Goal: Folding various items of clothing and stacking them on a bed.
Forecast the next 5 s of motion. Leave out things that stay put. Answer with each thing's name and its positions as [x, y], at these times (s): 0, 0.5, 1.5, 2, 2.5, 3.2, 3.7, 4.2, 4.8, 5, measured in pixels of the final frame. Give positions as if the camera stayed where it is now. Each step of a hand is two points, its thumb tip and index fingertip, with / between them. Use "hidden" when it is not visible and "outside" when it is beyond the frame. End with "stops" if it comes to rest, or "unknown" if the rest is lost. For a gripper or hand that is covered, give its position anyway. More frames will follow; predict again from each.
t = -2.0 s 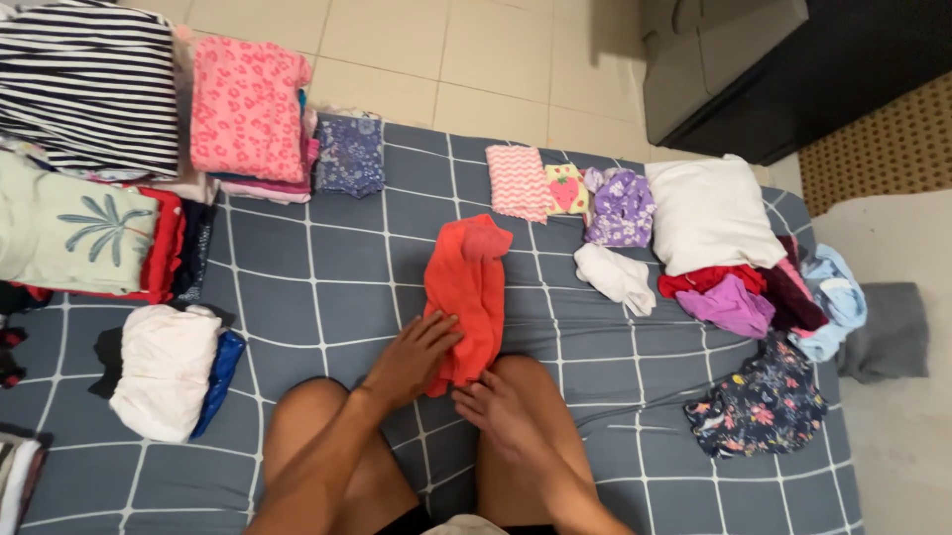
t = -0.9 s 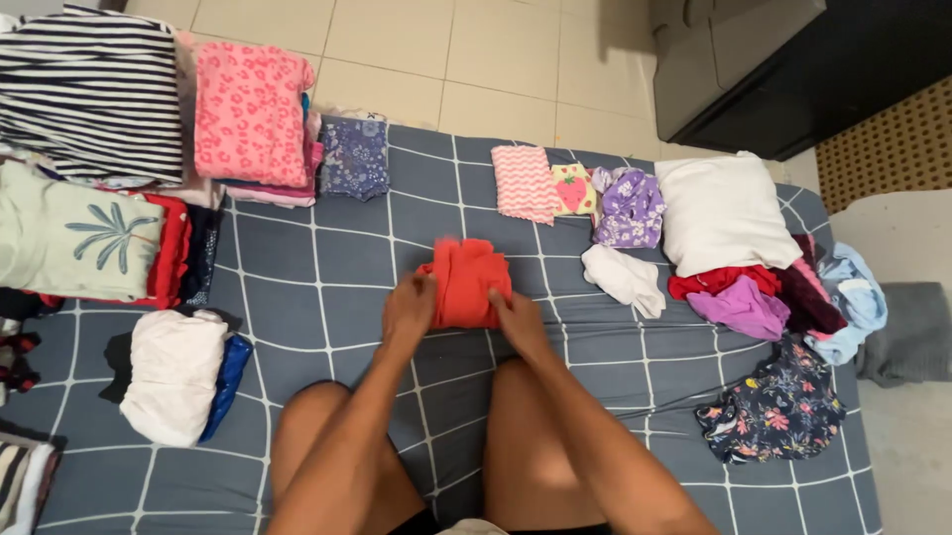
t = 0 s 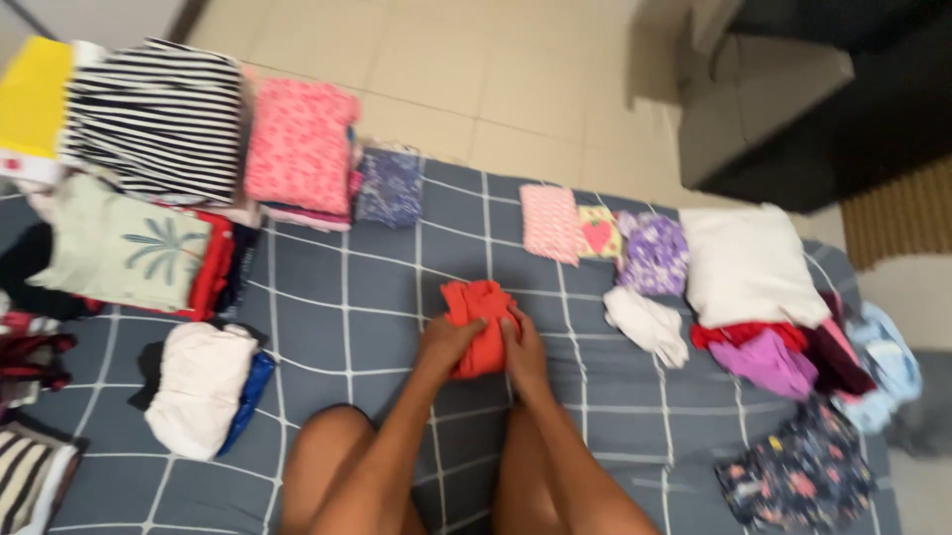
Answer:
coral red garment: [478, 322] [336, 277] [298, 266] stops
purple ruffled top: [768, 363] [768, 363] [768, 363] [779, 349] [695, 428] outside outside [665, 503] [642, 452] [651, 478]
left hand: [484, 324]/[455, 316] [329, 279]/[322, 268] [465, 383]/[467, 373] [491, 397]/[492, 386] [578, 362]/[612, 379] [539, 351]/[530, 314] [539, 353]/[526, 338] [547, 337]/[518, 291] [520, 444]/[514, 382] [486, 419]/[478, 387]
right hand: [504, 319]/[510, 306] [428, 353]/[440, 321] [540, 345]/[553, 325] [752, 356]/[755, 345] [805, 443]/[772, 435] [680, 340]/[667, 329] [572, 362]/[575, 360] [746, 339]/[681, 300] [789, 334]/[813, 310] [807, 336]/[815, 328]

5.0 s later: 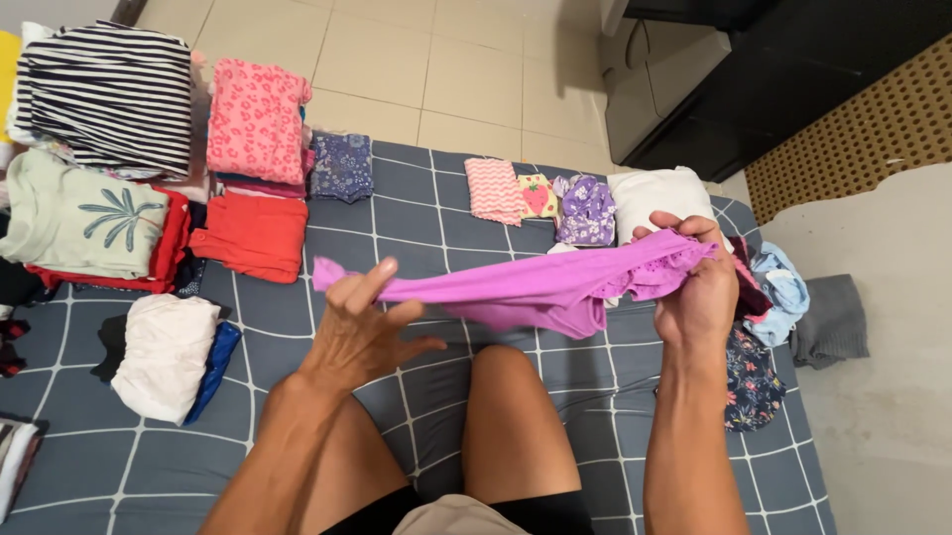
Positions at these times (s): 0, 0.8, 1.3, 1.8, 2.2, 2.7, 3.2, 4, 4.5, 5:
purple ruffled top: [535, 285] [522, 288] [447, 209] [415, 307] [423, 301] [466, 318] [449, 309] [467, 351] [445, 419] [439, 262]
left hand: [434, 340]/[422, 303] [405, 277]/[387, 269] [298, 194]/[303, 188] [400, 248]/[427, 259] [445, 293]/[442, 293] [426, 294]/[416, 290] [550, 421]/[551, 371] [454, 463]/[468, 441] [356, 374]/[384, 366] [343, 272]/[354, 253]
right hand: [684, 238]/[687, 228] [657, 246]/[657, 231] [589, 195]/[584, 189] [439, 291]/[446, 278] [458, 299]/[447, 308] [578, 236]/[560, 243] [472, 288]/[474, 278] [592, 251]/[558, 275] [506, 360]/[483, 357] [539, 243]/[527, 223]

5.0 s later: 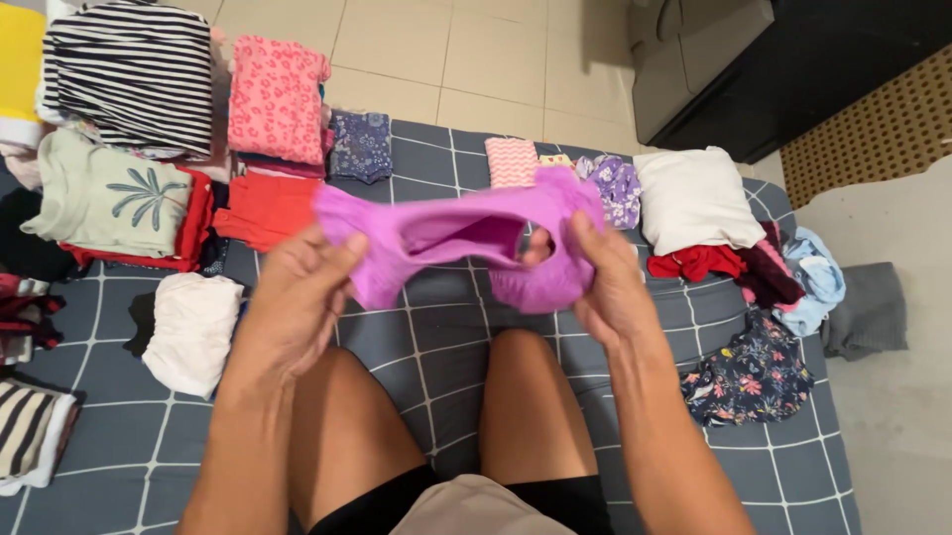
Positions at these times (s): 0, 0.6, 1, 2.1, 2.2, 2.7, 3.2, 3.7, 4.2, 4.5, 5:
purple ruffled top: [464, 238] [326, 294] [390, 281] [439, 247] [434, 242] [471, 239] [469, 231] [463, 268] [458, 281] stops
left hand: [368, 247]/[378, 229] [326, 275]/[317, 229] [297, 269]/[278, 229] [376, 332]/[374, 297] [361, 315]/[365, 292] [322, 158]/[324, 158] [338, 301]/[354, 271] [372, 298]/[375, 306] [377, 259]/[352, 253] [358, 243]/[353, 239] [363, 239]/[350, 248]
right hand: [566, 221]/[552, 200] [332, 379]/[395, 280] [522, 256]/[513, 251] [533, 292]/[524, 258] [537, 283]/[518, 259] [626, 187]/[614, 180] [614, 259]/[605, 245] [570, 269]/[577, 251] [557, 252]/[560, 241] [515, 239]/[507, 221] [535, 238]/[522, 223]

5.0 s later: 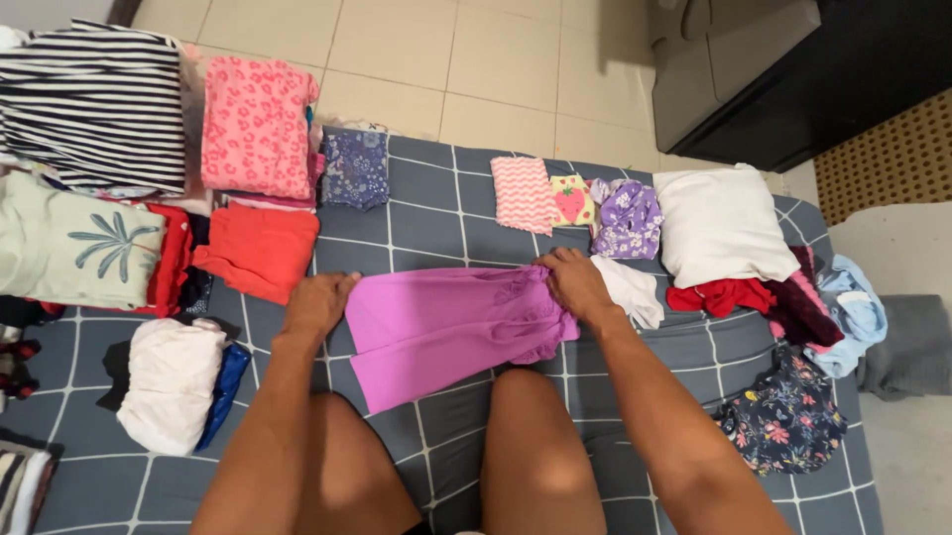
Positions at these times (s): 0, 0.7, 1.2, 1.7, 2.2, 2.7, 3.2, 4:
purple ruffled top: [458, 327] [468, 341] [464, 346] [477, 341] [512, 330] [462, 352] [487, 334] [487, 335]
left hand: [361, 280]/[347, 287] [390, 393]/[399, 363] [343, 341]/[337, 349] [391, 352]/[368, 349] [457, 332]/[430, 336] [412, 370]/[402, 377] [494, 367]/[498, 325] [484, 374]/[490, 322]
right hand: [549, 278]/[535, 261] [561, 313]/[550, 291] [508, 339]/[508, 313] [435, 413]/[429, 357] [475, 364]/[479, 351] [423, 413]/[431, 361] [512, 342]/[512, 332] [506, 328]/[517, 317]

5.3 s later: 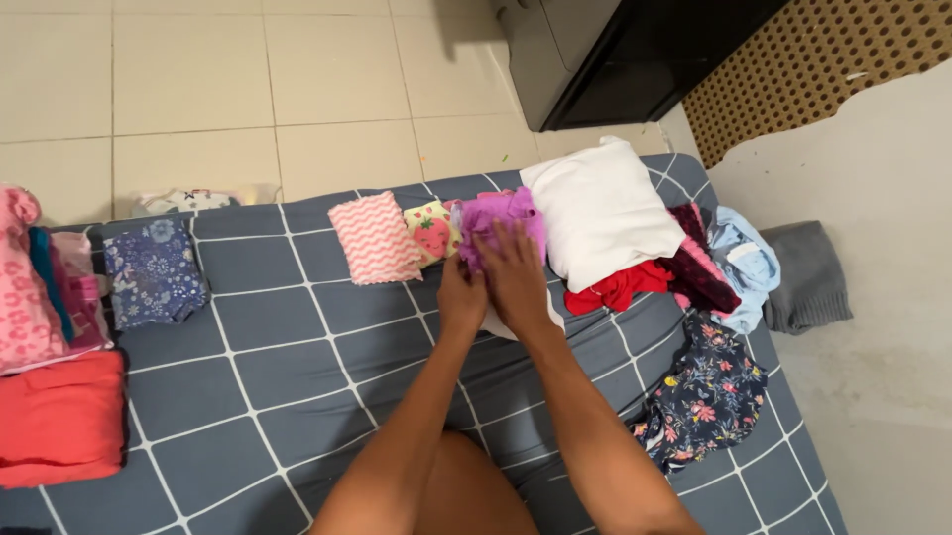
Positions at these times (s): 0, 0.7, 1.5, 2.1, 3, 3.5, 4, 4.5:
purple ruffled top: [501, 227] [503, 256] stops
navy floral garment: [705, 397] [706, 373] [412, 451] [368, 423] [317, 406] [357, 396] [346, 415] [288, 443]
left hand: [477, 269]/[461, 253] [480, 430]/[483, 414] outside [235, 489]/[264, 475] outside [171, 519]/[155, 518] [189, 529]/[251, 464] outside
right hand: [489, 266]/[482, 229] [626, 405]/[686, 399] [519, 446]/[523, 418] [383, 483]/[360, 424] [444, 422]/[444, 408] [512, 381]/[482, 354] [435, 428]/[422, 424] [423, 457]/[402, 413]

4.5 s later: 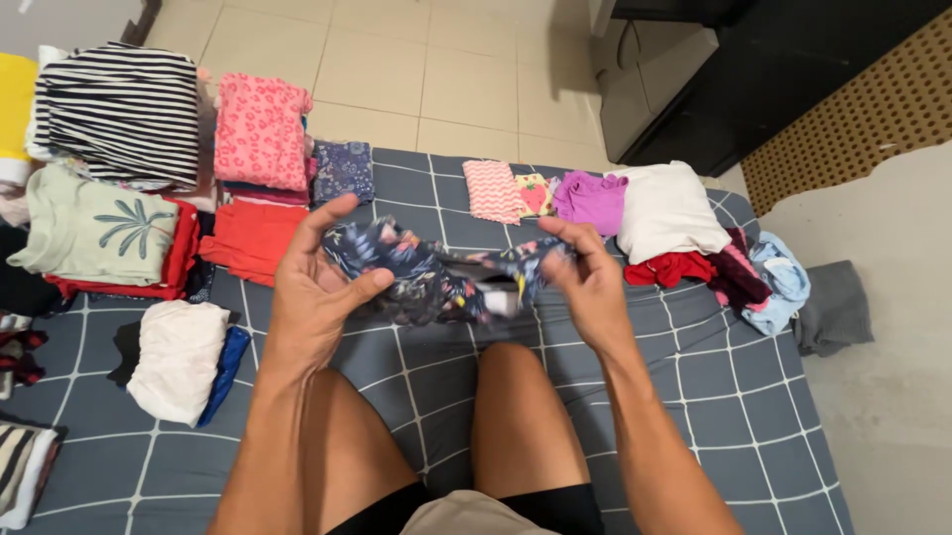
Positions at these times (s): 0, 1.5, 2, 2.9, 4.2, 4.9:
navy floral garment: [439, 275] [408, 302] [409, 299] [418, 315] [426, 316] [440, 311]
left hand: [388, 274]/[354, 198] [410, 401]/[395, 357] [380, 370]/[378, 362] [368, 297]/[349, 250] [374, 343]/[360, 328] [380, 317]/[372, 300]
right hand: [562, 245]/[549, 225] [523, 325]/[500, 312] [505, 324]/[501, 316] [473, 275]/[478, 233] [381, 387]/[380, 319] [417, 366]/[440, 348]

